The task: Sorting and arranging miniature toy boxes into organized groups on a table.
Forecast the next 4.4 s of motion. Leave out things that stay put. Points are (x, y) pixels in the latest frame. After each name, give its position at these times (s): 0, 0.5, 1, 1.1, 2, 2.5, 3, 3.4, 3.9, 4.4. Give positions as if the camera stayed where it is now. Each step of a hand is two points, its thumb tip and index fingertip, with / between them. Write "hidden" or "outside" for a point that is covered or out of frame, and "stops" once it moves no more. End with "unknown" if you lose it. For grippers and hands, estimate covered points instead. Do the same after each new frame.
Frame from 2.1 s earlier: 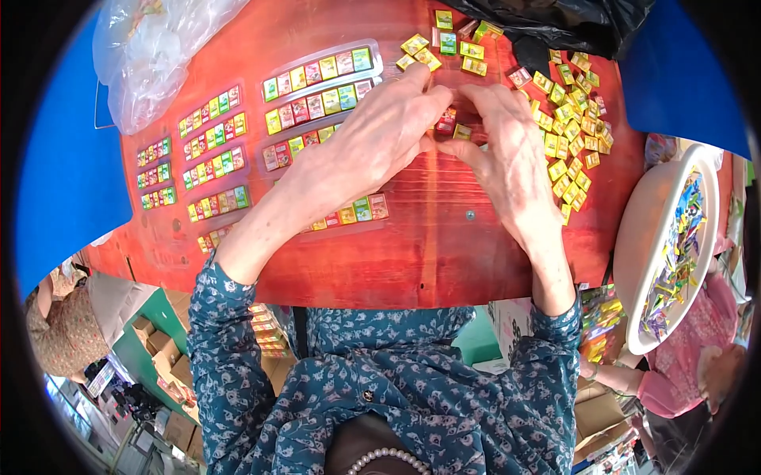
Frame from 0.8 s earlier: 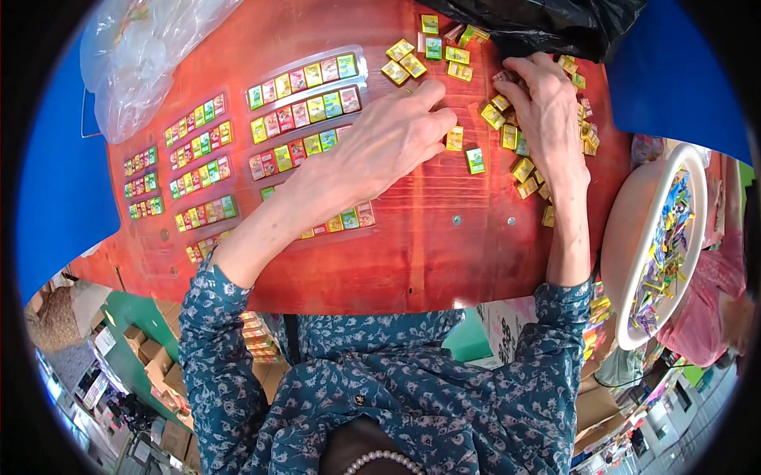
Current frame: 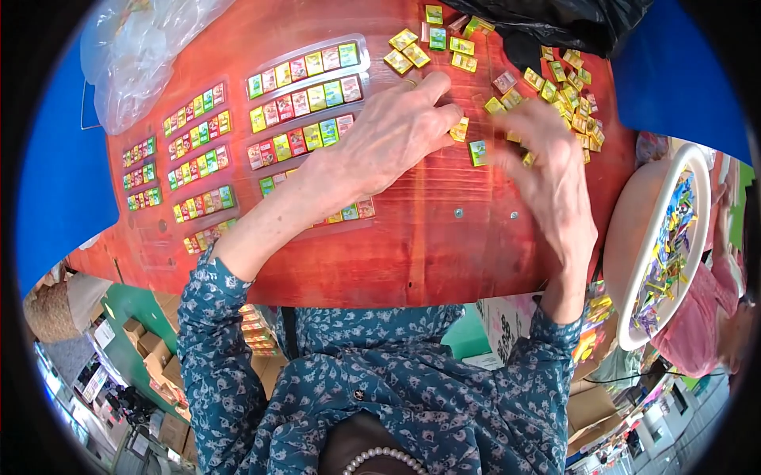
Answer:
green toy box: (478, 153) (476, 131) stops
left hand: (445, 141)/(451, 115) (446, 141)/(452, 115) (446, 138)/(442, 119) (444, 140)/(443, 113) (392, 141)/(407, 93) (414, 135)/(429, 103) (425, 139)/(431, 104) (429, 139)/(433, 115) (434, 137)/(424, 124) (439, 138)/(426, 124)
right hand: (497, 151)/(499, 117) (480, 149)/(486, 125) (503, 87)/(511, 69) (501, 82)/(507, 68) (445, 129)/(442, 86) (454, 146)/(454, 106) (477, 155)/(478, 111) (475, 151)/(470, 117) (490, 141)/(495, 104) (523, 118)/(525, 98)

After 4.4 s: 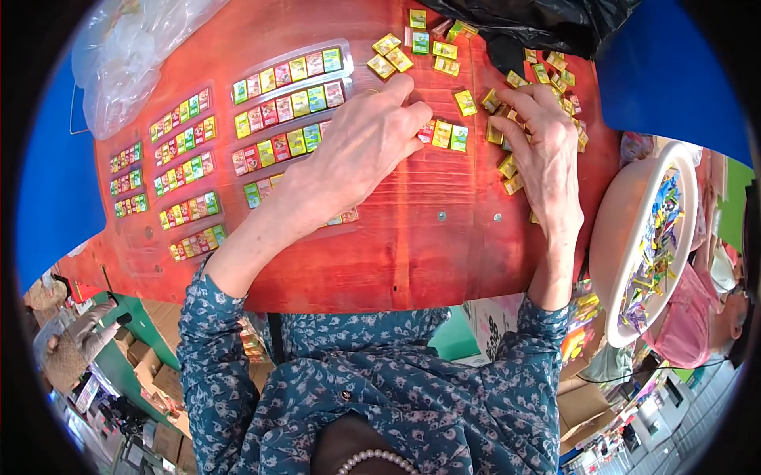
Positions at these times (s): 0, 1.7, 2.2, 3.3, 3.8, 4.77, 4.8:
green toy box: (459, 138) hidden (468, 140) (465, 145) stops
left hand: (418, 142)/(405, 128) (342, 123)/(359, 88) (373, 139)/(390, 108) (394, 137)/(399, 119) (404, 142)/(416, 117) (395, 136)/(402, 131) (397, 136)/(402, 131)
right hand: (503, 120)/(504, 99) (387, 138)/(383, 103) (466, 165)/(473, 126) (454, 158)/(460, 129) (438, 157)/(447, 123) (472, 137)/(476, 105) (479, 131)/(480, 100)

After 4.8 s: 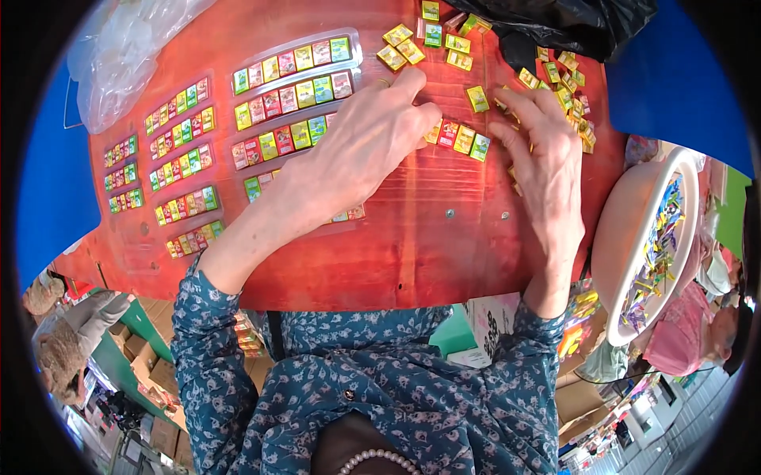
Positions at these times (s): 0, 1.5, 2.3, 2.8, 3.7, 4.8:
pink toy box: hidden hidden hidden hidden (495, 146) (495, 168)
left hand: (406, 130)/(412, 126) (422, 137)/(410, 127) (422, 135)/(411, 127) (422, 136)/(412, 129) (421, 133)/(409, 126) (414, 139)/(426, 113)
right hand: (491, 128)/(493, 97) (568, 105)/(570, 89) (566, 77)/(567, 65) (462, 31)/(468, 19) (500, 158)/(507, 136) (498, 182)/(503, 155)

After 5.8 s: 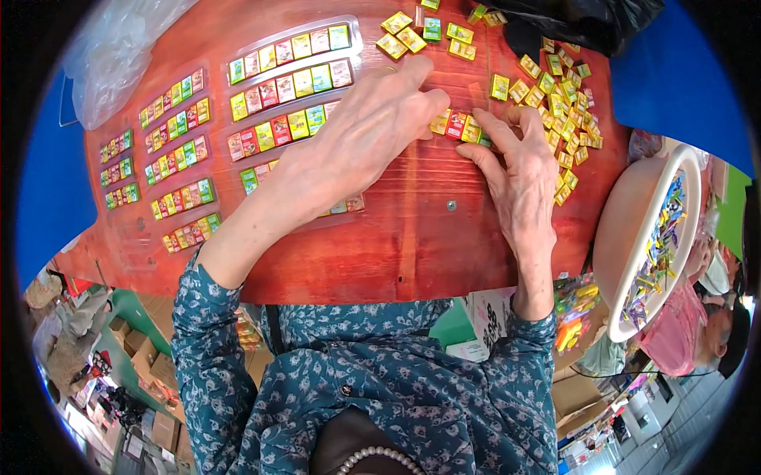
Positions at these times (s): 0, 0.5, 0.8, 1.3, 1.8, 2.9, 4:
yellow toy box: (472, 129) hidden hidden hidden hidden (154, 207) (150, 218)
green toy box: (485, 139) hidden hidden hidden hidden hidden (155, 219)
red toy box: (457, 125) hidden hidden hidden hidden (147, 212) hidden
yellow-orange toy box: (441, 121) hidden hidden hidden hidden (140, 213) hidden
left hand: (419, 127)/(429, 103) (434, 144)/(442, 116) (439, 119)/(433, 108) (476, 87)/(467, 77) (401, 116)/(391, 106) (143, 220)/(133, 202) (178, 243)/(140, 208)
right hand: (466, 147)/(478, 112) (478, 136)/(484, 112) (477, 122)/(483, 97) (461, 100)/(463, 72) (471, 102)/(465, 62) (158, 222)/(150, 203) (163, 217)/(145, 208)

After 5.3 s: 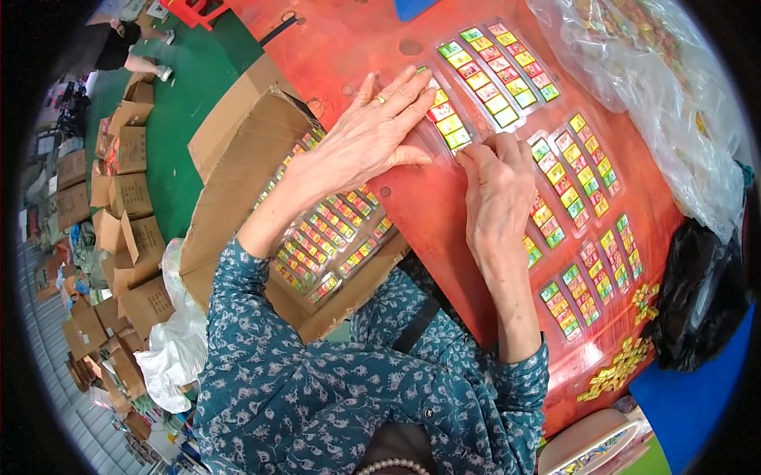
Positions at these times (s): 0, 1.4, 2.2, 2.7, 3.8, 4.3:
left hand: (427, 169)/(438, 87) (420, 91)/(430, 77) (420, 94)/(433, 79) (429, 124)/(434, 73) (615, 294)/(642, 274) (642, 274)/(652, 271)
right hand: (467, 157)/(468, 149) (435, 116)/(444, 106) (446, 121)/(440, 113) (515, 220)/(514, 202) (620, 329)/(627, 328) (608, 326)/(619, 321)

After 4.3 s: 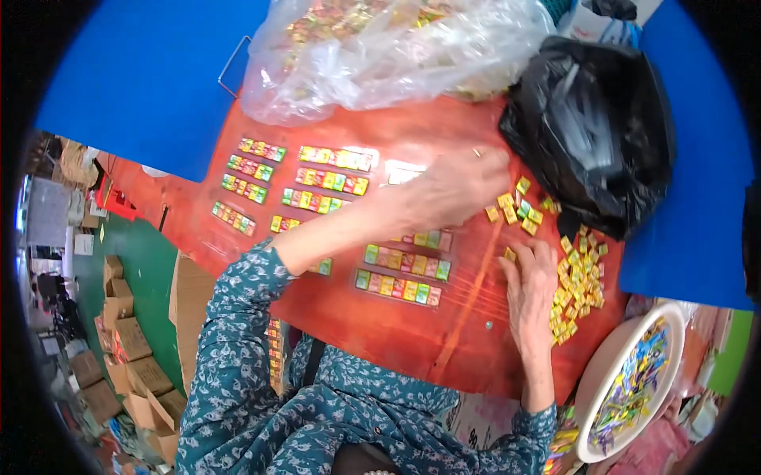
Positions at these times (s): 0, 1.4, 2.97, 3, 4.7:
clear plastic bag of toy boxes: (386, 47) (378, 58) (376, 69) (376, 69) (379, 61)
left hand: (479, 189)/(486, 177) (407, 127)/(407, 73) (395, 105)/(393, 92) (392, 101)/(389, 86) (477, 70)/(481, 63)
right hand: (506, 260)/(512, 247) (483, 43)/(499, 45) (455, 93)/(467, 88) (453, 93)/(466, 85) (466, 79)/(504, 56)

